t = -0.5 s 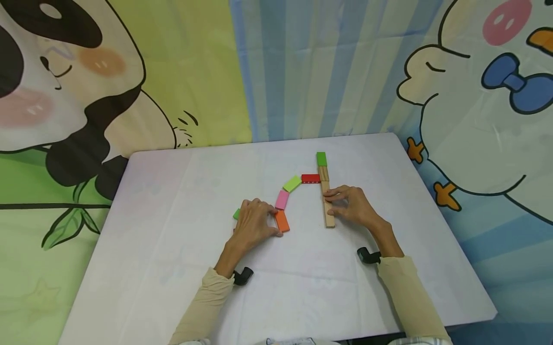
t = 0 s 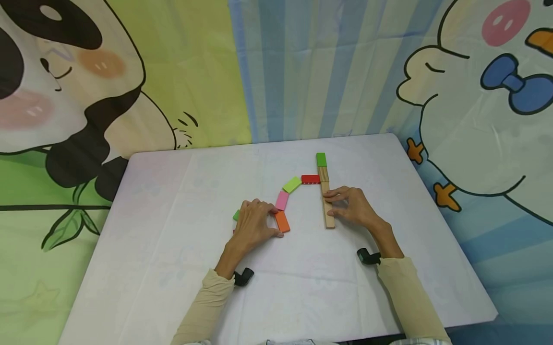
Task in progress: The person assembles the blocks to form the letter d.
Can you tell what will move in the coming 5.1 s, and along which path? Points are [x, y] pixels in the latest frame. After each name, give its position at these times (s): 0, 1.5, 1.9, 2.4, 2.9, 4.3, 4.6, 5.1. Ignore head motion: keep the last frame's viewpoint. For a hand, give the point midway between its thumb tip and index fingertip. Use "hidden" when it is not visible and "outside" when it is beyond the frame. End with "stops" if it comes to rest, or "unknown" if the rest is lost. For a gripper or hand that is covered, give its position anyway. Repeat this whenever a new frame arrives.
magenta rectangular block: hidden [240, 241] [239, 239] [248, 250] [261, 252] [311, 238] [309, 234] [307, 232]
left hand: [278, 223] [252, 212] [235, 231] [242, 251] [253, 250] [302, 239] [300, 236] [299, 233]

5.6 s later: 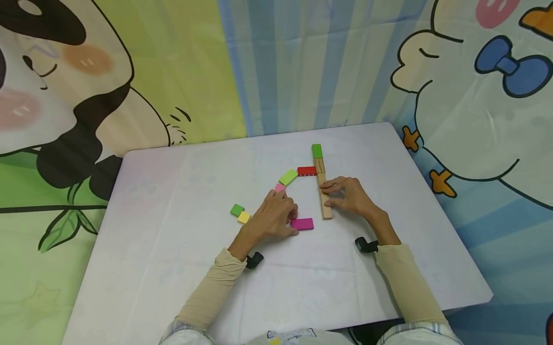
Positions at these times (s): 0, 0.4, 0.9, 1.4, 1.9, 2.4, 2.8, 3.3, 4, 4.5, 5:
small green square block: [237, 210] [237, 210] [237, 210] [237, 210] [236, 211] [236, 211] [229, 226] [270, 260] [324, 247] [323, 231] [319, 227]
left hand: [294, 227] [292, 227] [292, 228] [292, 228] [267, 210] [232, 214] [224, 229] [264, 262] [320, 248] [319, 232] [314, 227]

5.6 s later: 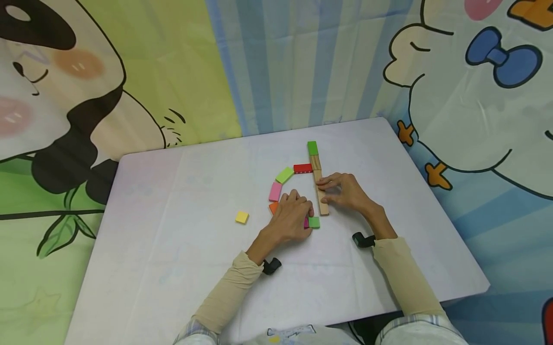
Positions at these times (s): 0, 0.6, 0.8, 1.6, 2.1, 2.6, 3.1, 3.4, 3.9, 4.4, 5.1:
small yellow square block: [242, 218] [242, 218] [249, 225] [276, 253] [320, 252] [331, 237] [333, 228] [331, 224] [329, 219] stops
left hand: [308, 222] [291, 214] [256, 212] [271, 254] [315, 257] [327, 244] [330, 232] [328, 228] [325, 224] [325, 222] [312, 222]

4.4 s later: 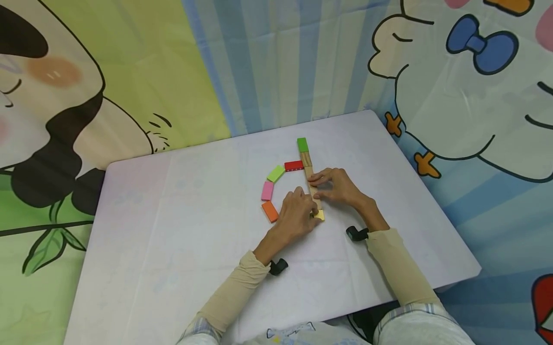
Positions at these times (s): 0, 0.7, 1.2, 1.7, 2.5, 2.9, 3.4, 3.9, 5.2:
left hand: [317, 218] [304, 219] [305, 218] [307, 218] [295, 219] [294, 219] [295, 219] [266, 210] [262, 213]

